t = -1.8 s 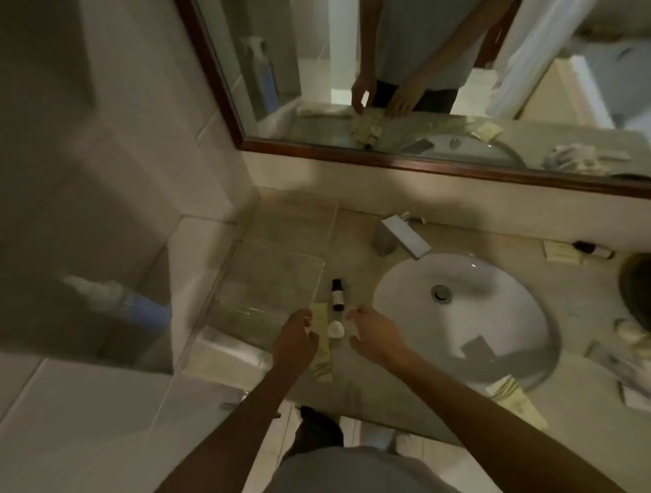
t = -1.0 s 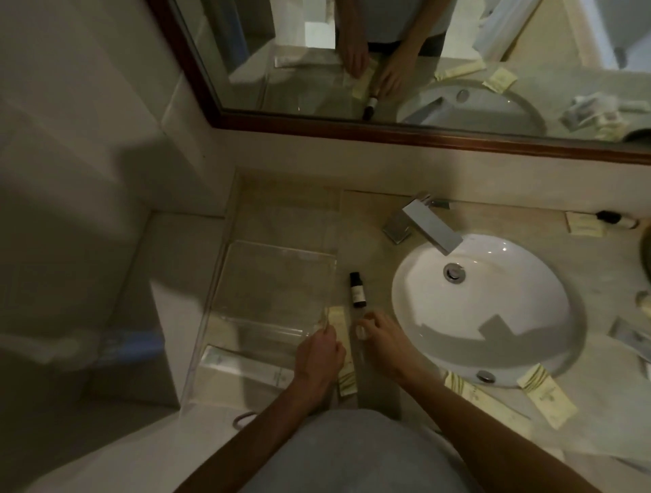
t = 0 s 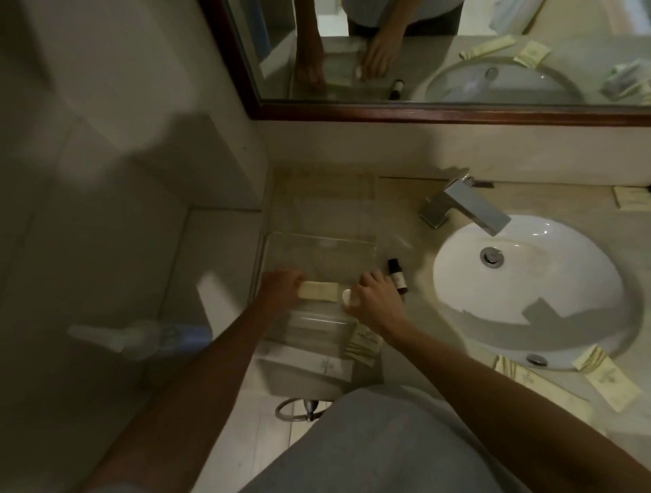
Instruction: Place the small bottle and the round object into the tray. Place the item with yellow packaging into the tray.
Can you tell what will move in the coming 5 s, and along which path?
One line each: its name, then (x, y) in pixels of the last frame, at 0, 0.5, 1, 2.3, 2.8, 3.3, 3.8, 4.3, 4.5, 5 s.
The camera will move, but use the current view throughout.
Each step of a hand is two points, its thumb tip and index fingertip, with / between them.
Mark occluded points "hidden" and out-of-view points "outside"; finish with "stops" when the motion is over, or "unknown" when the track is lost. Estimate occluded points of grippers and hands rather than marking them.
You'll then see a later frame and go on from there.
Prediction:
small dark bottle with pale label: (397, 275) (397, 278) (385, 265) (354, 254) stops
long yellow packet: (544, 388) (544, 388) (544, 388) (544, 388) (602, 407) (636, 413) (593, 398) (492, 357) (431, 337) (393, 318)
yellow striped sachet: (607, 377) (607, 377) (607, 377) (607, 377) (598, 373) (618, 384) (611, 376) (514, 339) (463, 332) (406, 351)
left hand: (302, 286)/(303, 284) (322, 289)/(326, 278) (357, 298)/(358, 291) (475, 357)/(479, 329) (549, 394)/(549, 371) (595, 406)/(585, 384) (564, 408)/(559, 372) (465, 362)/(472, 335) (416, 345)/(423, 316) (374, 344)/(366, 333)
right hand: (344, 303)/(354, 292) (395, 284)/(389, 264) (385, 277)/(382, 257) (524, 346)/(521, 344) (611, 403)/(616, 373) (632, 412)/(635, 387) (629, 395)/(620, 382) (532, 349)/(524, 347) (479, 337)/(472, 338) (423, 344)/(414, 324)

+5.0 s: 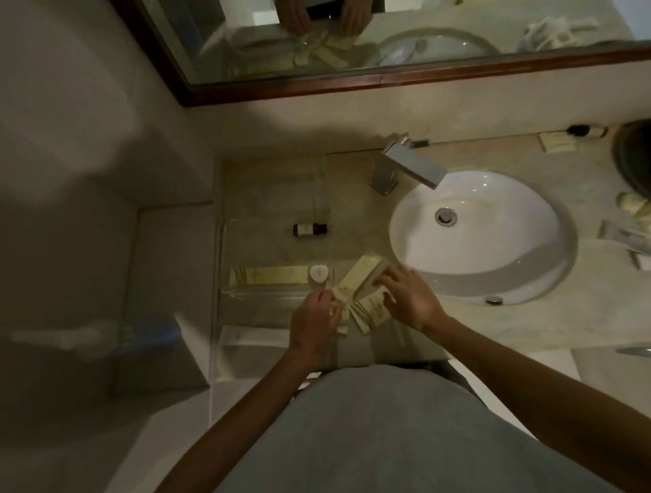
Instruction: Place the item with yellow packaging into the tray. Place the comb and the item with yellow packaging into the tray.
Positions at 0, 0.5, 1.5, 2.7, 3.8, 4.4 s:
long yellow packet: (354, 281) (374, 270) (290, 249) (282, 265) hidden hidden
yellow striped sachet: (343, 319) (363, 313) (350, 289) (263, 268) (254, 271) (254, 271)
yellow striped sachet: (372, 310) (392, 314) (353, 288) (266, 268) (256, 271) (256, 271)
left hand: (341, 309)/(332, 301) (351, 310)/(359, 298) (273, 247)/(278, 244) (259, 285)/(256, 252) (299, 274)/(315, 231) (556, 215)/(568, 189)
right hand: (387, 301)/(376, 283) (393, 309)/(395, 300) (354, 305)/(354, 276) (284, 282)/(284, 254) (323, 265)/(322, 246) (613, 238)/(607, 232)

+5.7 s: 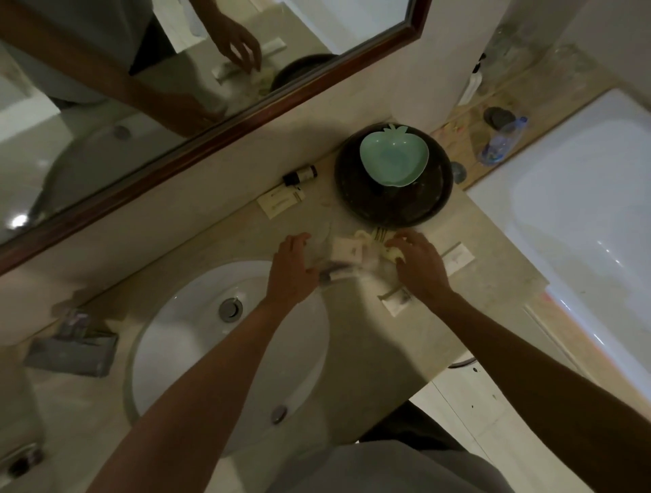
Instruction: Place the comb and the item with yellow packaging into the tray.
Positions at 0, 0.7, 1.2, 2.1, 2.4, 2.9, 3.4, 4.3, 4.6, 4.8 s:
comb in translucent wrapper: (341, 273) (355, 286) (310, 320) (284, 351) (305, 320) (313, 324) (340, 325) (327, 357) (317, 370) (315, 374)
long white tube-shaped packet: (437, 272) (417, 289) (382, 326) (327, 416) stops
yellow striped sachet: (280, 200) (280, 200) (280, 200) (280, 200) (280, 200) (296, 225) (378, 296) stops
yellow striped sachet: (388, 247) (396, 256) (396, 256) (396, 256) (396, 257) (395, 257) (394, 257) (397, 289) (395, 289) (389, 302)
left hand: (313, 271)/(309, 238) (340, 304)/(338, 286) (299, 332)/(299, 315) (291, 354)/(285, 335) (308, 339)/(300, 316) (314, 344)/(304, 323) (334, 346)/(328, 323) (318, 373)/(316, 353) (310, 385)/(308, 365) (309, 388)/(307, 367)
right hand: (398, 261)/(389, 247) (418, 267)/(421, 243) (401, 322)/(396, 317) (362, 290)/(362, 278) (315, 232)/(315, 214) (297, 235)/(294, 217) (388, 255)/(400, 235) (387, 312)/(409, 282) (391, 315)/(401, 269) (394, 300)/(392, 275)

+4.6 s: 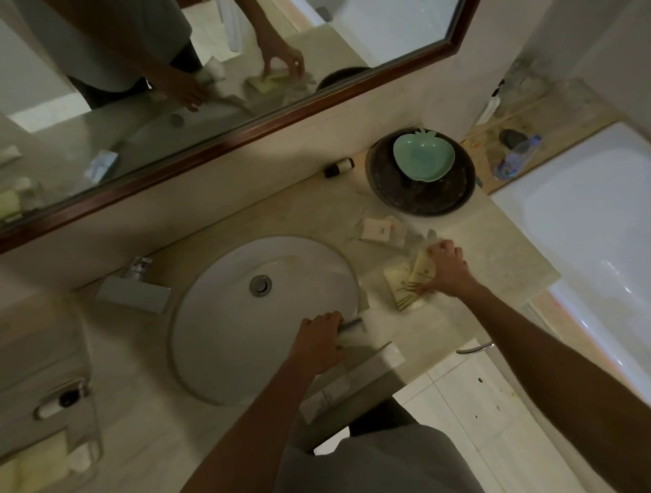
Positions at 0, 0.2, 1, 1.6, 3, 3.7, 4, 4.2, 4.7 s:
comb in translucent wrapper: (354, 325) (352, 329) (342, 331) (120, 409) outside stops
yellow striped sachet: (400, 286) (400, 286) (390, 295) (203, 374) (26, 472) outside stops
yellow striped sachet: (422, 268) (417, 278) (393, 297) (186, 390) (41, 463) stops
left hand: (342, 345)/(340, 328) (341, 348)/(339, 330) (330, 355)/(325, 335) (99, 452)/(91, 420) outside outside outside outside outside
right hand: (417, 291)/(427, 253) (421, 276)/(419, 256) (409, 309)/(380, 285) (168, 432)/(177, 398) (44, 492)/(37, 444) outside outside (18, 476)/(32, 471) (64, 473)/(80, 469)

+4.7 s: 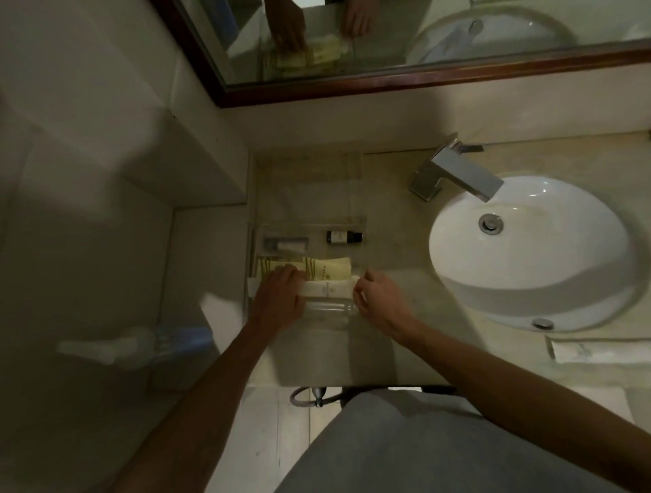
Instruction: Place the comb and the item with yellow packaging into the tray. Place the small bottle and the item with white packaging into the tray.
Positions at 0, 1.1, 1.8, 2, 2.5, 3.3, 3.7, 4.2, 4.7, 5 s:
small square white packet: hidden outside outside outside (545, 251) (297, 254) (298, 242) (288, 247) stops
small dark bottle with pale label: outside outside outside outside (583, 182) (339, 247) (342, 253) stops
left hand: (299, 295)/(301, 281) outside outside outside (542, 271)/(541, 237) (297, 279)/(288, 248) (290, 263)/(287, 228) (289, 249)/(277, 244) (368, 252)/(368, 235) (572, 290)/(585, 264)
right hand: (355, 289)/(358, 293) outside outside outside (574, 184)/(590, 178) (341, 253)/(340, 242) (339, 274)/(336, 262) (333, 290)/(328, 270) (440, 271)/(436, 264) outside

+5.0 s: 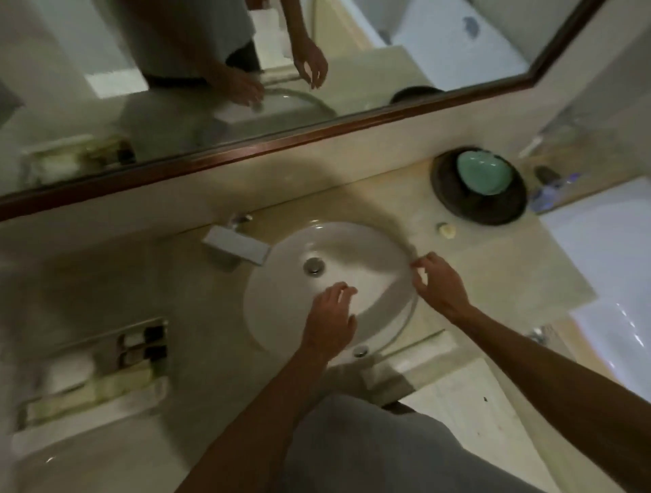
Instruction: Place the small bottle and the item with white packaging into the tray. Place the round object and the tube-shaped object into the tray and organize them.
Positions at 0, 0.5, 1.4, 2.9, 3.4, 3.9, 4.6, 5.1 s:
long white tube-shaped packet: (410, 358) (410, 358) (415, 351) (297, 412) (267, 389) (250, 424) (245, 426) (245, 426)
small round white soap: (446, 231) (442, 231) hidden (199, 450) (195, 446) (126, 380) (159, 361) (152, 365)
left hand: (351, 322)/(354, 296) (409, 303)/(409, 281) (327, 368)/(313, 363) (205, 454)/(196, 443) (202, 453)/(193, 436) (140, 396)/(127, 382) (169, 374)/(158, 356) (156, 361)/(154, 363)
right hand: (416, 277)/(413, 268) (441, 238)/(439, 234) (373, 385)/(362, 360) (292, 409)/(274, 387) (275, 395)/(271, 373) (255, 442)/(251, 426) (245, 448)/(246, 431) (247, 446)/(247, 430)

